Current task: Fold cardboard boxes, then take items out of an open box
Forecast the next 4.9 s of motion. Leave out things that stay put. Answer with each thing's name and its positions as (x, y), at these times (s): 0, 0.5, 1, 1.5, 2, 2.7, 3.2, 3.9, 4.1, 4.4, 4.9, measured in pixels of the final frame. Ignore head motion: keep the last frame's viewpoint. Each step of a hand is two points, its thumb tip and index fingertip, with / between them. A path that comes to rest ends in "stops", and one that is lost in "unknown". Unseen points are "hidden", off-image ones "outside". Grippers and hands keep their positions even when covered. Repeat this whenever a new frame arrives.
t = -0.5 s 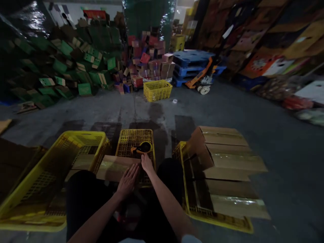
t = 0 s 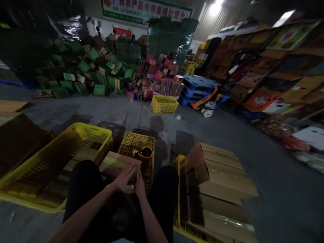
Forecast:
small brown cardboard box: (120, 169) (125, 172) (131, 175) (130, 176) (132, 170) stops
left hand: (131, 184)/(135, 167) (114, 170)/(111, 160) (124, 183)/(123, 168) (123, 188)/(127, 176) (122, 180)/(127, 170) (122, 186)/(125, 170) (120, 178)/(114, 167) (127, 179)/(131, 167) (128, 178)/(130, 166) (123, 171)/(123, 162) (127, 173)/(125, 162)
right hand: (137, 173)/(139, 169) (141, 173)/(141, 171) (147, 175)/(149, 171) (128, 186)/(127, 177) (129, 178)/(126, 169) (127, 183)/(131, 172) (138, 180)/(146, 172) (127, 178)/(129, 166) (130, 178)/(132, 166) (138, 175)/(143, 166) (136, 175)/(143, 165)

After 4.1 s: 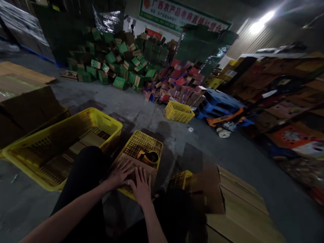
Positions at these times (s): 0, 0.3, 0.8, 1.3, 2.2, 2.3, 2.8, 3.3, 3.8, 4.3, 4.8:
left hand: (129, 180)/(134, 167) (126, 171)/(127, 160) (129, 175)/(130, 162) (129, 178)/(133, 167) (135, 194)/(143, 186) unknown
right hand: (131, 181)/(136, 168) (141, 181)/(147, 172) (138, 180)/(148, 171) (139, 180)/(147, 171) (122, 179)/(125, 168) (121, 178)/(125, 167) (135, 179)/(140, 171) (145, 181)/(151, 175) (148, 183)/(153, 177) (135, 186)/(143, 173) (126, 184)/(131, 173)

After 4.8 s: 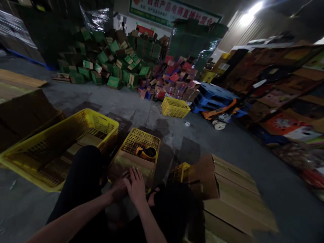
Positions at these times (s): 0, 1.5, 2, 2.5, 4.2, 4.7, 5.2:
right hand: (125, 179)/(130, 168) (122, 167)/(124, 158) (114, 165)/(118, 155) (122, 165)/(127, 157) (131, 173)/(136, 164) (143, 174)/(150, 167) (125, 180)/(131, 167)

